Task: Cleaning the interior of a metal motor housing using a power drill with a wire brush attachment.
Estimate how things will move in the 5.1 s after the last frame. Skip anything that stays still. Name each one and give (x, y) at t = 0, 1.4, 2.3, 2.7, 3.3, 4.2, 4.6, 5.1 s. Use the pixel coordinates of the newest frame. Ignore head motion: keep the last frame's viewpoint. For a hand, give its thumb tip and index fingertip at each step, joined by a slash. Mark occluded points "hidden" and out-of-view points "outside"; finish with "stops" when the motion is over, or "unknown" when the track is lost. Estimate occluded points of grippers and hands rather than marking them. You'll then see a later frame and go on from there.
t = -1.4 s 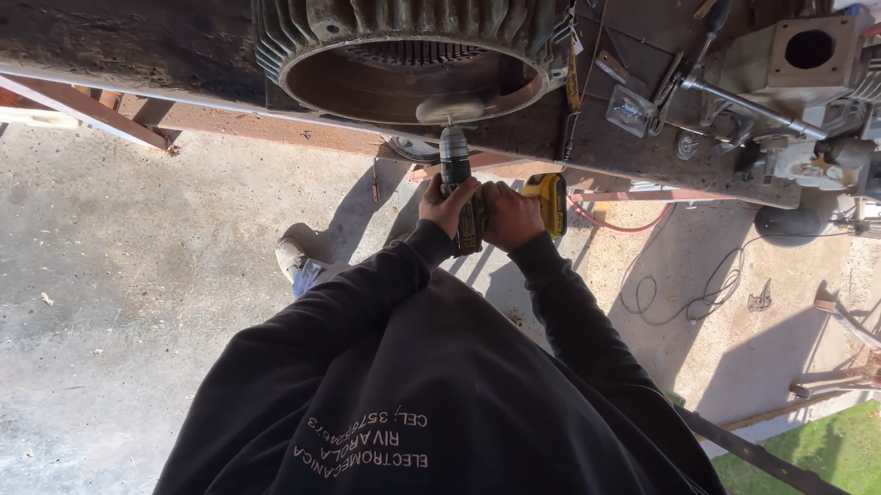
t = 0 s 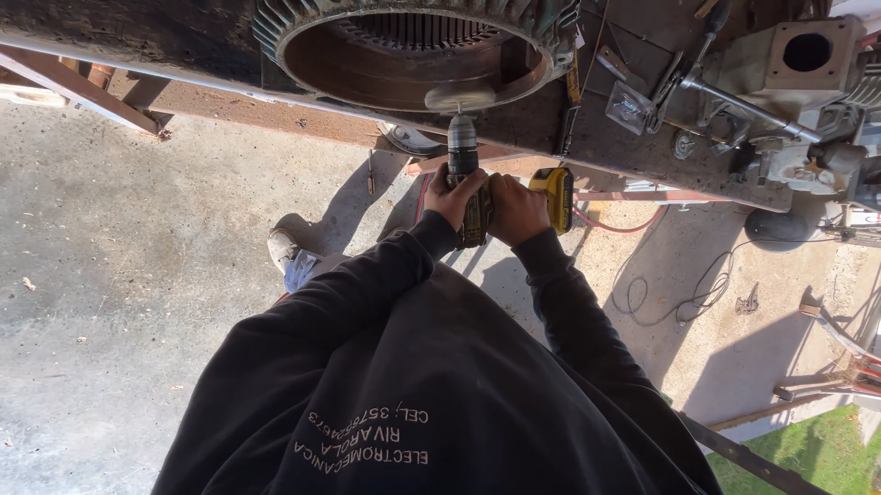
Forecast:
yellow and black cordless drill with wire brush: (469, 193) (414, 174) (413, 160) (411, 162) (407, 159) (403, 152) (388, 150) (371, 145)
left hand: (492, 169)/(477, 170) (440, 161)/(419, 158) (449, 148)/(425, 141) (443, 151)/(423, 143) (440, 150)/(422, 141) (430, 145)/(416, 134) (418, 145)/(406, 132) (403, 140)/(389, 130)
right hand: (492, 204)/(496, 192) (434, 200)/(434, 182) (426, 188)/(430, 168) (429, 187)/(429, 167) (419, 189)/(424, 168) (419, 180)/(422, 159) (404, 183)/(408, 160) (392, 180)/(392, 156)

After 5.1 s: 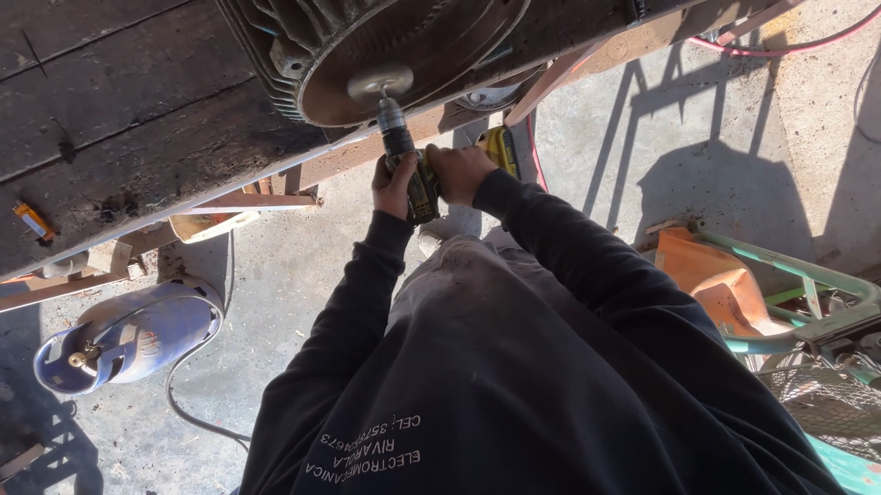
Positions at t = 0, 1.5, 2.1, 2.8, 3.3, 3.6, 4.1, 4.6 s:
yellow and black cordless drill with wire brush: (409, 166) (423, 165) (445, 134) (434, 148) (430, 150) (432, 143) (431, 147) (441, 153)
left hand: (423, 152)/(413, 147) (434, 153)/(426, 147) (448, 126)/(445, 113) (445, 134)/(433, 127) (448, 134)/(432, 126) (444, 134)/(428, 125) (443, 137)/(429, 132) (454, 135)/(432, 138)
right hand: (448, 183)/(439, 161) (460, 185)/(450, 156) (485, 156)/(477, 130) (470, 170)/(461, 143) (466, 171)/(457, 144) (464, 166)/(456, 138) (467, 171)/(456, 146) (468, 179)/(460, 151)

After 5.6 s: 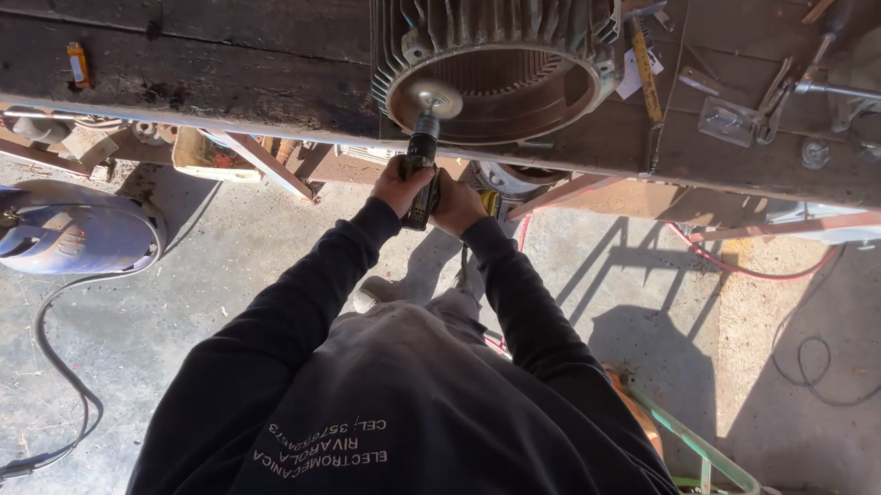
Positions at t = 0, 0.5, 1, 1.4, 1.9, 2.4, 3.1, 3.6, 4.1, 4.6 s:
yellow and black cordless drill with wire brush: (420, 177) (390, 192) (381, 195) (384, 175) (382, 167) (379, 162) (368, 162) (367, 161) (364, 167) (350, 169)
left hand: (440, 169)/(421, 160) (411, 191)/(392, 178) (403, 191)/(384, 177) (404, 172)/(385, 162) (403, 164)/(384, 155) (398, 158)/(381, 146) (390, 159)/(374, 142) (390, 163)/(371, 145) (384, 162)/(363, 142) (378, 173)/(355, 151)
right hand: (424, 209)/(438, 186) (398, 227)/(408, 203) (393, 224)/(398, 203) (390, 207)/(397, 184) (384, 202)/(393, 182) (378, 196)/(392, 178) (369, 197)/(383, 179) (368, 199)/(382, 179) (361, 201)/(376, 180) (353, 209)/(363, 184)

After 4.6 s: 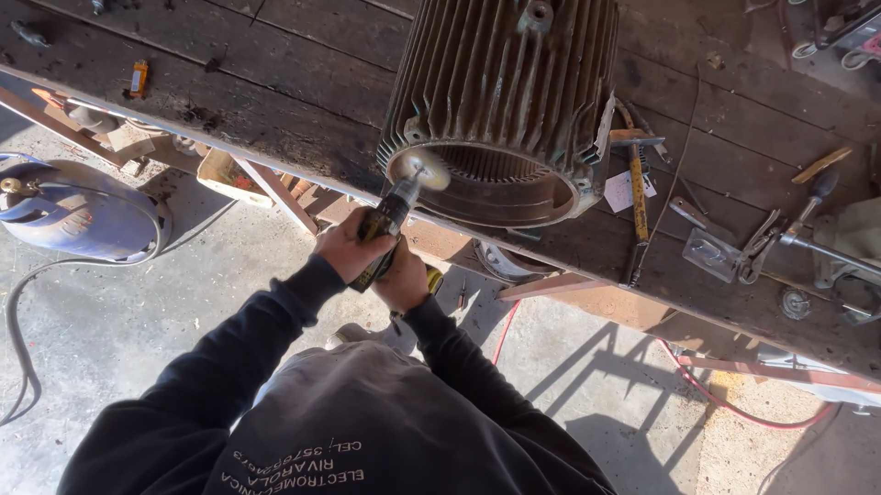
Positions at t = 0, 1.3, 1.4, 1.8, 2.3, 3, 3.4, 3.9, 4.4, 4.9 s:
yellow and black cordless drill with wire brush: (379, 234) (391, 216) (387, 225) (395, 214) (384, 247) (406, 242) (420, 236) (431, 223) (420, 233) (409, 238)
left hand: (407, 244)/(388, 219) (409, 235)/(384, 204) (410, 240)/(382, 204) (423, 242)/(396, 198) (433, 272)/(405, 229) (449, 267)/(428, 222) (462, 260)/(436, 212) (460, 254)/(436, 203) (442, 267)/(423, 209) (432, 265)/(410, 214)
right hand: (371, 270)/(386, 249) (373, 258)/(387, 235) (373, 262)/(388, 234) (374, 257)/(393, 230) (365, 274)/(386, 250) (382, 273)/(404, 251) (397, 266)/(417, 239) (408, 256)/(420, 240) (396, 271)/(408, 256) (394, 272)/(406, 257)

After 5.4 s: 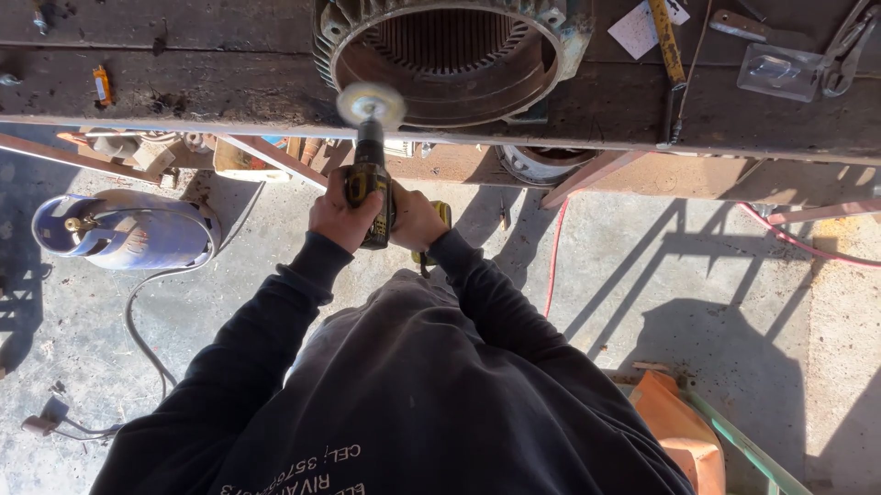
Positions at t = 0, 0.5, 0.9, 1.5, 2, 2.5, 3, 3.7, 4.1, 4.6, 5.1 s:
yellow and black cordless drill with wire brush: (369, 190) (364, 236) (455, 243) (439, 198) (424, 188) (423, 190) (422, 170) (428, 142) (413, 157) (399, 183) (379, 205)
left hand: (383, 196)/(356, 172) (321, 217)/(342, 206) (446, 199)/(457, 199) (440, 148)/(457, 137) (425, 140)/(456, 149) (428, 142)/(445, 128) (430, 124)/(447, 109) (436, 83)/(460, 87) (422, 109)/(436, 93) (409, 134)/(426, 120) (373, 149)/(405, 127)
right hand: (378, 221)/(381, 199) (374, 265)/(371, 229) (444, 273)/(462, 214) (431, 184)/(450, 168) (420, 204)/(453, 161) (415, 206)/(445, 157) (420, 193)/(446, 142) (416, 157)/(443, 103) (409, 177)/(437, 126) (398, 196)/(423, 152) (392, 210)/(412, 170)

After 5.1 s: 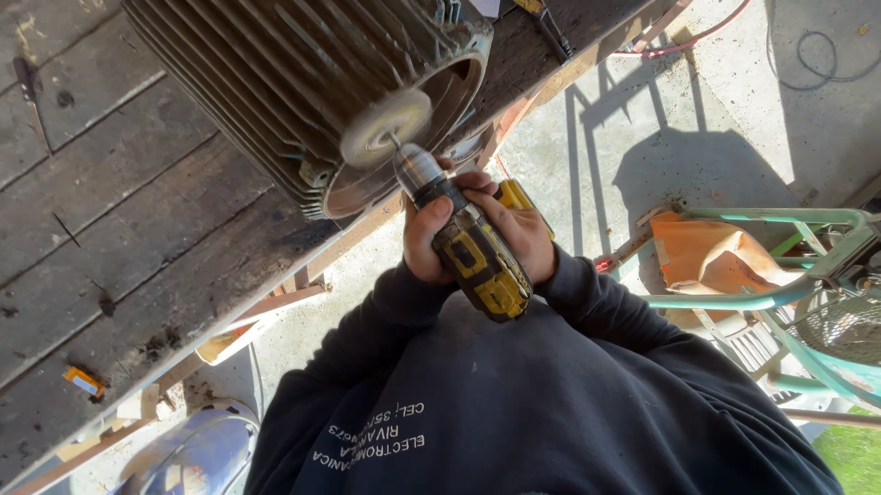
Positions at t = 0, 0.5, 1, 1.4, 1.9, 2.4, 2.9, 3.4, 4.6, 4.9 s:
yellow and black cordless drill with wire brush: (467, 243) (457, 225) (466, 219) (468, 206) (475, 191) (480, 174) (484, 165) (493, 143) (539, 102) (545, 92)
left hand: (441, 198)/(443, 164) (433, 183)/(441, 162) (440, 174)/(445, 153) (447, 162)/(451, 144) (456, 148)/(459, 134) (461, 135)/(465, 126) (464, 128)/(461, 125) (476, 112)/(474, 103) (477, 77)/(496, 50) (477, 71)/(496, 35)
right hand: (469, 243)/(468, 196) (475, 236)/(465, 183) (478, 234)/(473, 175) (480, 226)/(475, 167) (479, 212)/(480, 155) (480, 199)/(484, 146) (479, 202)/(485, 144) (486, 182)/(493, 126) (536, 140)/(534, 105) (549, 121)/(548, 89)

